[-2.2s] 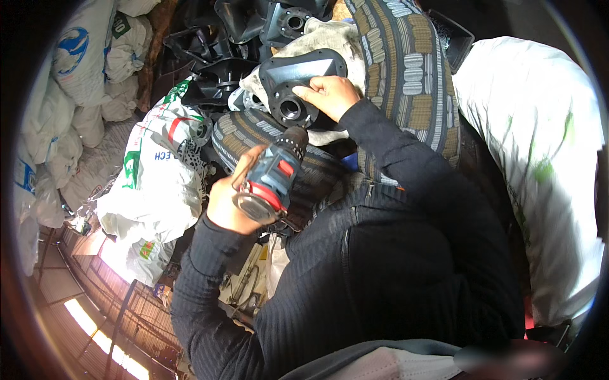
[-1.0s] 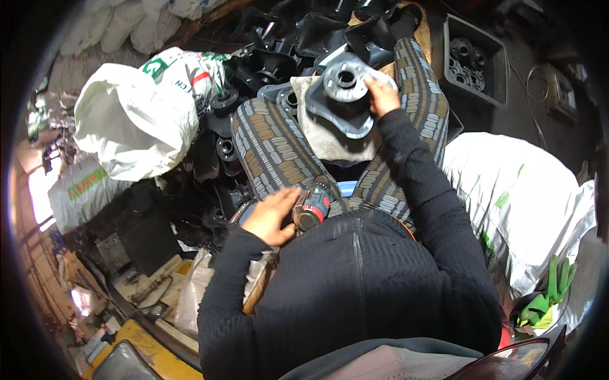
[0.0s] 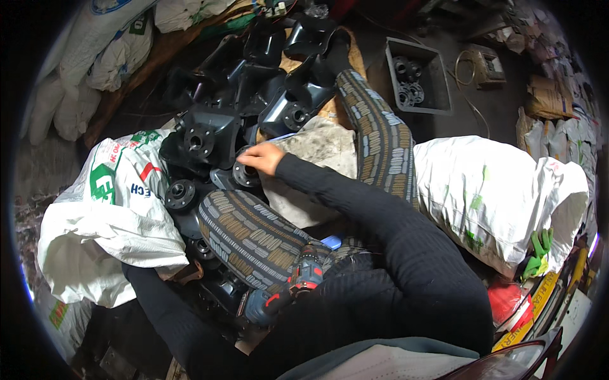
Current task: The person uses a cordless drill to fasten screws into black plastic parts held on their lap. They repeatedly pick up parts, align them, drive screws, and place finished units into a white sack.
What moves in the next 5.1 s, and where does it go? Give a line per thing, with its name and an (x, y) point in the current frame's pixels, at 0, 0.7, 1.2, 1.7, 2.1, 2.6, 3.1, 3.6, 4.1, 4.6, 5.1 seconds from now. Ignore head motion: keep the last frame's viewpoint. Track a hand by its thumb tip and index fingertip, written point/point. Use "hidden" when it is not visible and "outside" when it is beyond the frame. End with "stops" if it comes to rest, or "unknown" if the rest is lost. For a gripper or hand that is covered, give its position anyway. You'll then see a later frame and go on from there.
blue and red cordless drill: (300, 278) (300, 278) (300, 278) (300, 278) (300, 278) (300, 278) (293, 273) (291, 268) (276, 276) (296, 292) (266, 258)
square black plastic horn: hidden (259, 186) (315, 178) (315, 167) (314, 182) (317, 187) (316, 182) (316, 182) (316, 182) (316, 182) (306, 175)
round black flange with holes: hidden hidden hidden (417, 66) (307, 178) (316, 186) (319, 188) (319, 188) (319, 188) (319, 188) (307, 186)
handful of small screws: hidden hidden hidden hidden hidden (359, 187) (352, 205) (355, 222) (352, 222) hidden hidden
left hand: (117, 231)/(114, 231) (186, 192)/(182, 188) (276, 174)/(273, 156) (314, 193)/(314, 169) (285, 177)/(286, 174) (300, 191)/(274, 172) (304, 285)/(289, 255) (310, 284)/(309, 267) (294, 291)/(293, 279) (312, 296)/(302, 269) (283, 273)/(278, 251)
right hand: (239, 160)/(240, 160) (400, 101)/(409, 95) (400, 95)/(404, 86) (423, 70)/(431, 67) (332, 175)/(320, 168) (356, 176)/(344, 164) (351, 195)/(330, 187) (354, 218)/(325, 209) (345, 220)/(332, 216) (344, 226)/(332, 229) (317, 170)/(322, 177)

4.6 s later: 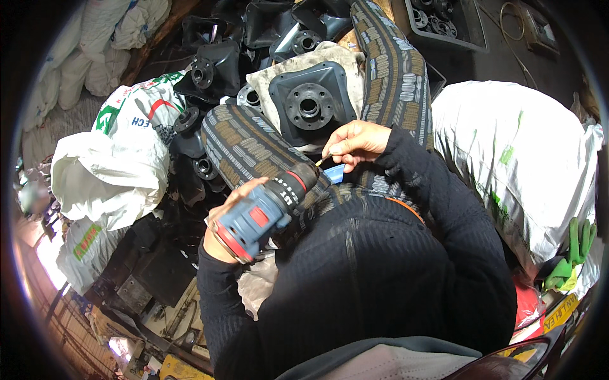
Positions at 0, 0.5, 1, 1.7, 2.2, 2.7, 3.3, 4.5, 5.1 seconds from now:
blue and red cordless drill: (262, 213) (241, 174) (234, 162) (224, 134) (234, 125) (249, 127) (249, 184) (298, 199) (298, 199)
square black plastic horn: (310, 101) (308, 98) (312, 95) (315, 92) (314, 94) (310, 96) (313, 95) (310, 85) (310, 90)
round black flange with holes: (309, 106) (308, 109) (304, 108) (299, 102) (303, 106) (303, 112) (307, 100) (318, 98) (316, 98)
left hand: (275, 220)/(267, 187) (256, 192)/(250, 166) (249, 179)/(251, 159) (237, 159)/(228, 137) (244, 149)/(235, 122) (247, 141)/(256, 120) (261, 202)/(267, 184) (329, 116)/(314, 73) (330, 116)/(315, 73)
right hand: (332, 149)/(321, 153) (318, 92)/(330, 102) (317, 106)/(319, 118) (310, 103)/(314, 119) (315, 110)/(333, 128) (314, 125)/(329, 136) (341, 110)/(335, 113) (327, 85)/(321, 83) (337, 78)/(323, 81)

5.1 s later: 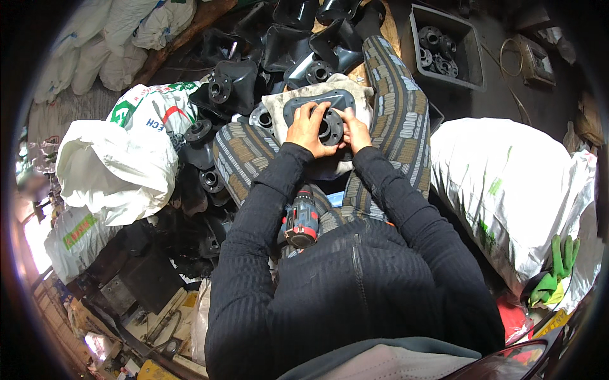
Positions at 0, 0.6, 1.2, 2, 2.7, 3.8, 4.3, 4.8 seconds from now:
blue and red cordless drill: (302, 220) (302, 220) (270, 222) (293, 228) (266, 185) (270, 188) (284, 209) (277, 212)
handful of small screws: hidden (359, 133) (355, 164) (334, 174) hidden (359, 151) (360, 158) (360, 164)
left hand: (336, 145)/(328, 104) (315, 152)/(292, 100) (275, 226)/(274, 193) (287, 237)/(286, 201) (271, 201)/(274, 174) (284, 201)/(288, 182) (296, 223)/(305, 203) (287, 228)/(296, 209)
right hand: (345, 111)/(332, 112) (358, 113)/(348, 110) (355, 148)/(342, 138) (333, 156)/(321, 149) (333, 128)/(334, 129) (353, 136)/(345, 128) (361, 160)/(345, 144) (360, 182)/(333, 166)

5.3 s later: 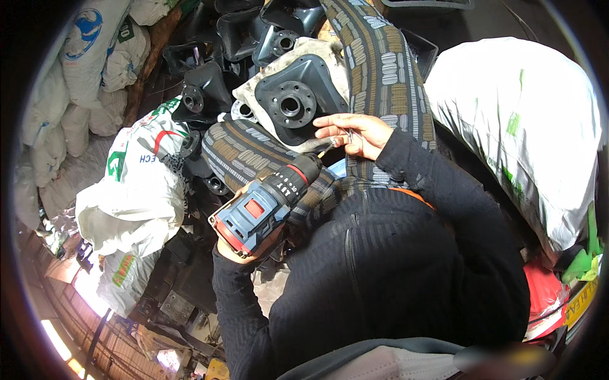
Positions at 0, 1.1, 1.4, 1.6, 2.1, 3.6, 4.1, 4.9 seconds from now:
blue and red cordless drill: (262, 206) (261, 177) (279, 179) (273, 179) (284, 186) (286, 202) (251, 184) (252, 153)
handful of small screws: (350, 137) hidden hidden hidden hidden (347, 133) (343, 119) hidden
left hand: (280, 215)/(277, 191) (274, 190)/(265, 163) (286, 189)/(270, 141) (283, 188)/(272, 150) (283, 174)/(277, 151) (297, 213)/(290, 176) (265, 185)/(265, 163) (255, 142)/(257, 122)
right hand: (336, 120)/(316, 124) (330, 109)/(321, 110) (306, 103)/(307, 107) (307, 103)/(308, 108) (309, 107)/(308, 110) (338, 113)/(326, 112) (330, 102)/(316, 101) (304, 107)/(305, 108)

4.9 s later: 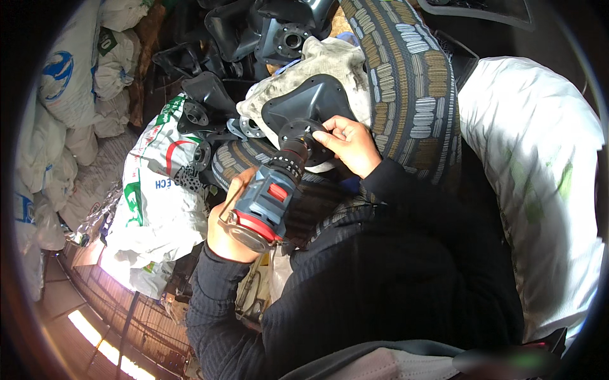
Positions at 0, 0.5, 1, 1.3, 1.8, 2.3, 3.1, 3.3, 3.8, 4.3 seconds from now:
blue and red cordless drill: (266, 197) (275, 189) (324, 224) (314, 223) (314, 223) (314, 223) (314, 223) (314, 223) (314, 223) (322, 222)
square black plastic horn: (307, 114) (308, 112) (294, 116) (236, 208) (267, 210) stops
round black flange with holes: (304, 139) (303, 137) (296, 141) (246, 213) (270, 219) stops
square black plastic horn: hidden hidden hidden hidden hidden hidden (304, 124) (317, 118) stops
round black flange with holes: hidden hidden hidden hidden hidden hidden hidden outside outside (310, 135)
left hand: (268, 204)/(267, 179) (280, 201)/(274, 167) (306, 255)/(290, 226) (241, 246)/(241, 235) (182, 236)/(180, 230) (150, 177)/(152, 172) (288, 161)/(290, 153) (305, 160)/(290, 145) (287, 192)/(274, 172) (309, 245)/(301, 223)
right hand: (317, 136)/(319, 136) (318, 136)/(320, 135) (305, 134)/(309, 132) (240, 218)/(239, 206) (331, 116)/(320, 88) (421, 122)/(408, 94) outside outside outside (327, 138)/(324, 132)

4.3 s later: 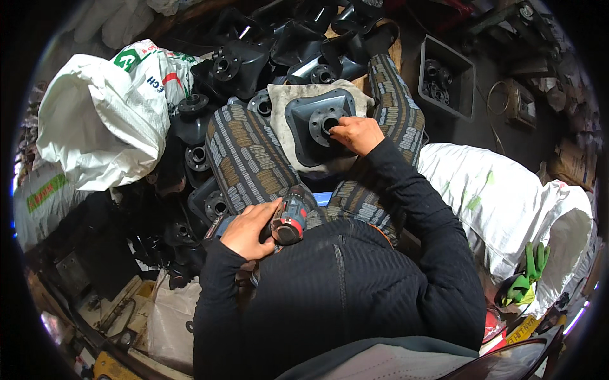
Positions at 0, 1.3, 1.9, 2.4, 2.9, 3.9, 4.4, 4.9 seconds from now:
blue and red cordless drill: (287, 217) (272, 192) (251, 165) (261, 175) (253, 144) (253, 118) (266, 124) (272, 128)
round black flange with holes: (328, 125) (331, 124) (331, 124) (331, 124) (320, 127) (313, 125) (318, 128) (319, 129)
handful of small screws: hidden (353, 167) (344, 163) (337, 160) hidden hidden hidden hidden
left hand: (271, 232)/(279, 199) (286, 211)/(301, 188) (267, 195)/(269, 174) (274, 194)/(286, 172) (270, 167)/(269, 143) (267, 144)/(267, 114) (272, 143)/(275, 118) (281, 144)/(284, 120)
right hand: (334, 137)/(335, 131) (352, 170)/(334, 137) (353, 137)/(338, 139) (336, 137)/(324, 139) (339, 117)/(336, 126) (324, 117)/(329, 132) (328, 124)/(337, 134) (328, 125)/(337, 138)

